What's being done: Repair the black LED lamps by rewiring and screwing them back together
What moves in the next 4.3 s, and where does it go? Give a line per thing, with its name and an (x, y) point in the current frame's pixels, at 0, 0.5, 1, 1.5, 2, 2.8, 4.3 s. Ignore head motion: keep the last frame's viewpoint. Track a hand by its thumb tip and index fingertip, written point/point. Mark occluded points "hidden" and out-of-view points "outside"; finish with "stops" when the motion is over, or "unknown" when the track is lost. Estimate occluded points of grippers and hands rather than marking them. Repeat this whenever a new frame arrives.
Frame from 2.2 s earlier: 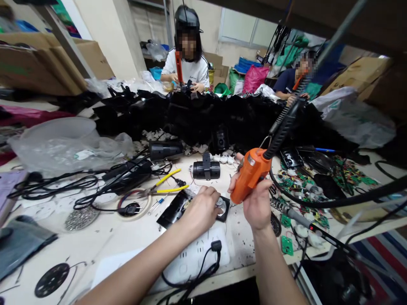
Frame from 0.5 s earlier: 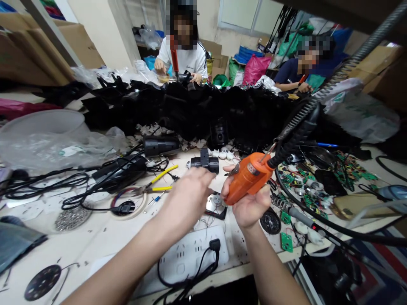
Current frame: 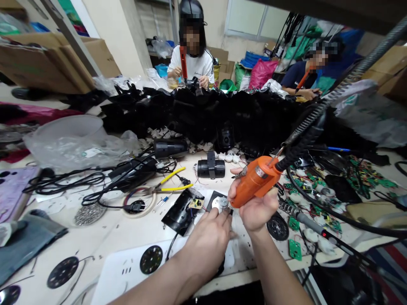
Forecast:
orange electric screwdriver: (254, 180) (263, 180) (237, 176) (226, 171) (225, 165) (267, 174) (271, 194)
white LED board on black square plate: (219, 204) (220, 205) (218, 205) (217, 206) (218, 207) (220, 205) (227, 209)
left hand: (236, 233)/(234, 224) (238, 237)/(232, 224) (238, 239)/(233, 232) (236, 238)/(231, 223) (238, 239)/(231, 222) (238, 238)/(233, 219) (219, 204)/(226, 207)
right hand: (278, 187)/(235, 173) (285, 185)/(239, 172) (257, 182)/(218, 170) (242, 173)/(209, 175) (245, 164)/(210, 167) (290, 182)/(231, 170) (297, 202)/(244, 184)

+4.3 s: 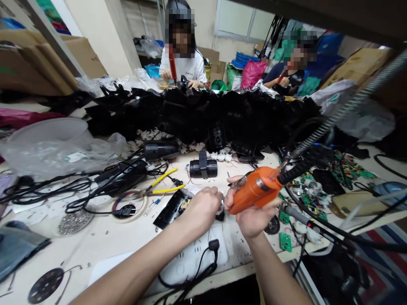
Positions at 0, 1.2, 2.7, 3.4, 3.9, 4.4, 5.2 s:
orange electric screwdriver: (256, 189) (289, 173) (289, 173) (289, 173) (279, 150) (277, 166) (277, 166)
soldering iron with grey grip: (304, 220) (304, 220) (304, 220) (312, 225) (323, 231) (337, 272) (245, 249)
white LED board on black square plate: (219, 208) (204, 203) (214, 204) stops
left hand: (210, 203)/(218, 206) (195, 202)/(197, 192) (188, 217)/(192, 219) (266, 199)/(259, 170) (270, 168)/(268, 152) (227, 185)/(225, 179) (205, 217)/(204, 216)
right hand: (278, 195)/(231, 182) (231, 202)/(236, 186) (243, 197)/(250, 188) (298, 212)/(295, 207) (307, 213)/(297, 214) (286, 247)/(297, 251) (227, 232)/(236, 238)

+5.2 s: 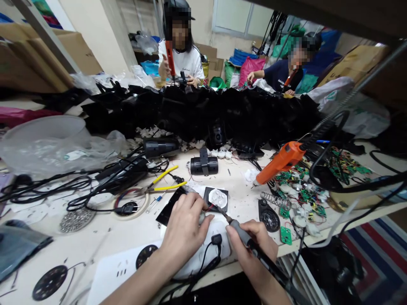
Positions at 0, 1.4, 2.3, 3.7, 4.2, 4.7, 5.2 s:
soldering iron with grey grip: (249, 242) (247, 244) (246, 245) (246, 245) (291, 262) (270, 246) (253, 233)
left hand: (208, 213)/(207, 212) (208, 216)/(205, 224) (210, 220)/(208, 228) (211, 222)/(209, 230) (211, 220)/(210, 228) (311, 193)/(308, 196) (208, 188)/(208, 191)
right hand: (231, 227)/(240, 232) (229, 230)/(238, 235) (229, 230)/(237, 236) (230, 229)/(237, 237) (270, 250)/(283, 252) unknown

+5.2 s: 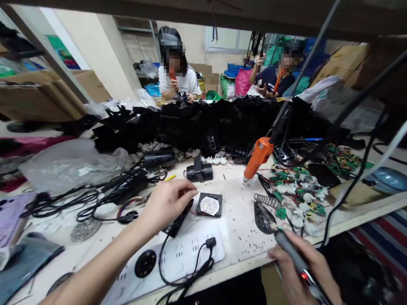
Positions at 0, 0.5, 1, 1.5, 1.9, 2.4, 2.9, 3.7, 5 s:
soldering iron with grey grip: (240, 231) (228, 223) (224, 215) (222, 219) (229, 219) (221, 221) (222, 221) (249, 238) (236, 242)
left hand: (197, 191)/(198, 195) (191, 226)/(193, 213) (187, 207)/(194, 207) (208, 210)/(204, 200) (206, 210)/(204, 196) (203, 211)/(204, 198) (202, 210)/(203, 203) (201, 214)/(202, 206) (198, 214)/(206, 201)

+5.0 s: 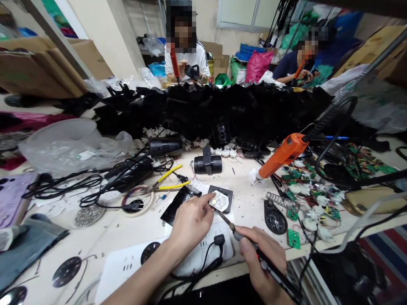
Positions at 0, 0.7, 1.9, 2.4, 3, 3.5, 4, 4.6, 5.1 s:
soldering iron with grey grip: (253, 247) (248, 244) (250, 243) (266, 256) (263, 256) (254, 250) (250, 246) (250, 246) (254, 250)
left hand: (207, 210)/(215, 195) (207, 210)/(215, 196) (207, 210)/(216, 196) (208, 209)/(215, 197) (209, 209)/(211, 213) (210, 209)/(213, 213) stops
right hand: (245, 241)/(238, 231) (241, 235)/(233, 226) (244, 236)/(236, 227) (260, 250)/(255, 237) (255, 249)/(248, 235) (245, 243)/(240, 231) (243, 237)/(237, 228) (244, 237)/(238, 228) (248, 243)/(241, 232)

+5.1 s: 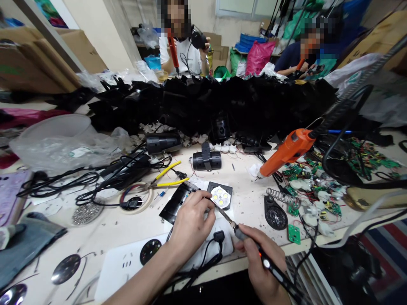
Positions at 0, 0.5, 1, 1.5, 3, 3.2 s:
soldering iron with grey grip: (254, 247) (256, 251) (257, 264) (247, 251) (269, 267) (327, 268)
right hand: (248, 240)/(241, 229) (247, 245)/(243, 233) (248, 258)/(252, 249) (237, 243)/(239, 238) (259, 260)/(261, 254) (312, 250)/(314, 250)

